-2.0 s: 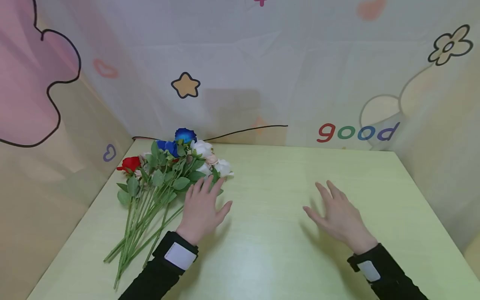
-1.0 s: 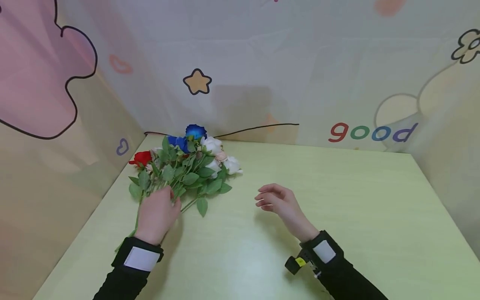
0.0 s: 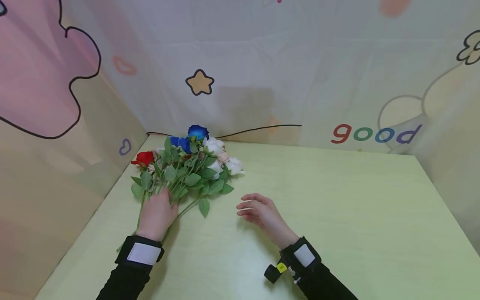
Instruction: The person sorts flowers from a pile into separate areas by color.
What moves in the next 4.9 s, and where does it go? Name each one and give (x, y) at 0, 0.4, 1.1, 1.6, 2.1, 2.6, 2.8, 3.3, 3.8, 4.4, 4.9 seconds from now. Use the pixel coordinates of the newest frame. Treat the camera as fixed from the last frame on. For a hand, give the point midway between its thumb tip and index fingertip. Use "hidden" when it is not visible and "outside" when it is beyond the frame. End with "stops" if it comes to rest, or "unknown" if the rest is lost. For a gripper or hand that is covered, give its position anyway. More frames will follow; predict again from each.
white rose: (191, 171) (192, 171) (218, 157) (255, 162) (258, 163) (258, 165) (258, 166) (260, 167) (260, 168) (260, 167) (283, 176)
left hand: (180, 199) (181, 200) (210, 182) (255, 178) (264, 179) stops
right hand: (247, 196) (246, 197) (261, 191) (282, 184) (279, 187) (265, 203) (262, 208) (263, 213) (264, 212) (265, 211) (284, 208)

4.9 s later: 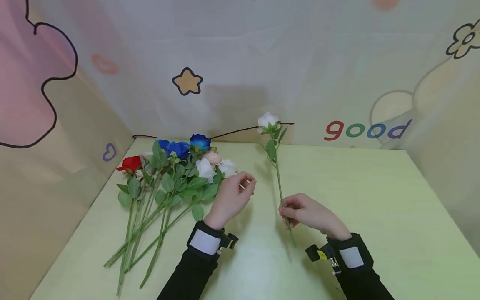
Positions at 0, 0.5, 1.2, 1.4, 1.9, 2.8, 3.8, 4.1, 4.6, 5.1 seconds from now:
white rose: (279, 178) (312, 184) (377, 198) (379, 199) (372, 202) hidden (386, 209) stops
left hand: (259, 180) (256, 182) (241, 186) (238, 186) (237, 186) (221, 188) (180, 197) (169, 202) (169, 210) (180, 208)
right hand: (280, 210) (310, 215) (373, 227) (374, 228) (368, 218) unknown

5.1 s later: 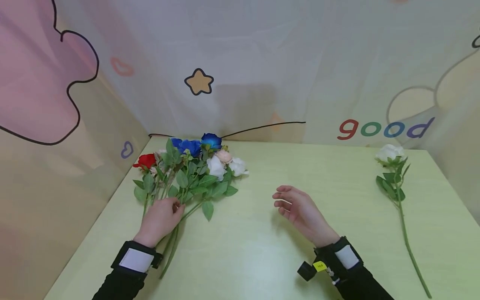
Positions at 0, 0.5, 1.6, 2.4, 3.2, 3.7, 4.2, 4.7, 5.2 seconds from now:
blue rose with light green leaves: (181, 180) (184, 185) (250, 163) (269, 167) (268, 172) (269, 176) (278, 182) (299, 185) (339, 188)
left hand: (191, 205) (194, 202) (257, 174) (276, 179) (276, 182) (277, 182) (275, 178) (261, 177) (243, 175)
right hand: (280, 188) (282, 186) (296, 188) (295, 191) (276, 212) (276, 214) (280, 212) (300, 215) (337, 215)

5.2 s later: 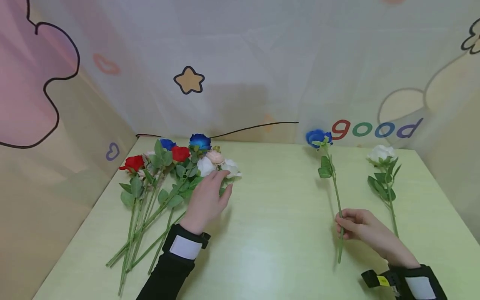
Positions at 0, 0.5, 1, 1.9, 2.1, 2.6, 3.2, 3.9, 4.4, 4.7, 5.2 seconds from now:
blue rose with light green leaves: (337, 193) (346, 195) (346, 197) (352, 204) stops
left hand: (237, 178) (239, 180) (243, 182) (243, 182) (244, 182) (244, 182) (225, 189) (199, 193) (178, 198) (174, 202) (170, 206)
right hand: (332, 217) (343, 217) (346, 213) (352, 222) (353, 221) (335, 202) (281, 185) (238, 191) (234, 196) stops

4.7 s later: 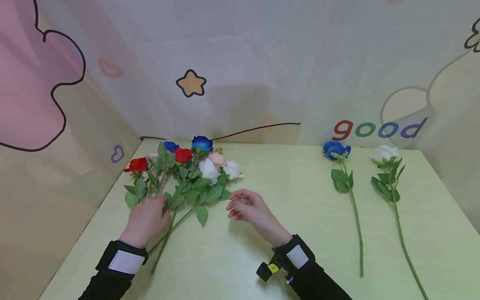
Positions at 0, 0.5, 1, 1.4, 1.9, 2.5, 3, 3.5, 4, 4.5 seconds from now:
blue rose with dark leaves: (197, 154) (197, 154) (190, 162) (177, 178) (192, 173) (247, 164) (269, 170) (286, 178) (291, 184) (307, 179)
left hand: (177, 203) (173, 207) (172, 207) (176, 202) (197, 191) (249, 180) (271, 190) (285, 200) (291, 205) (275, 193)
right hand: (235, 198) (235, 199) (239, 195) (239, 194) (250, 190) (284, 186) (293, 179) (288, 180) (288, 184) (303, 177)

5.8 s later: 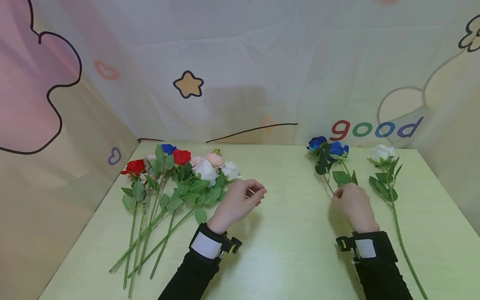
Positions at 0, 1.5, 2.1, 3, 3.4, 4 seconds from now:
blue rose with light green leaves: (346, 176) (346, 176) (346, 184) (334, 191) stops
blue rose with dark leaves: (332, 192) (358, 188) (355, 185) (334, 187) (336, 176) (336, 176)
right hand: (332, 195) (352, 192) (351, 194) (335, 193) (335, 185) (306, 178)

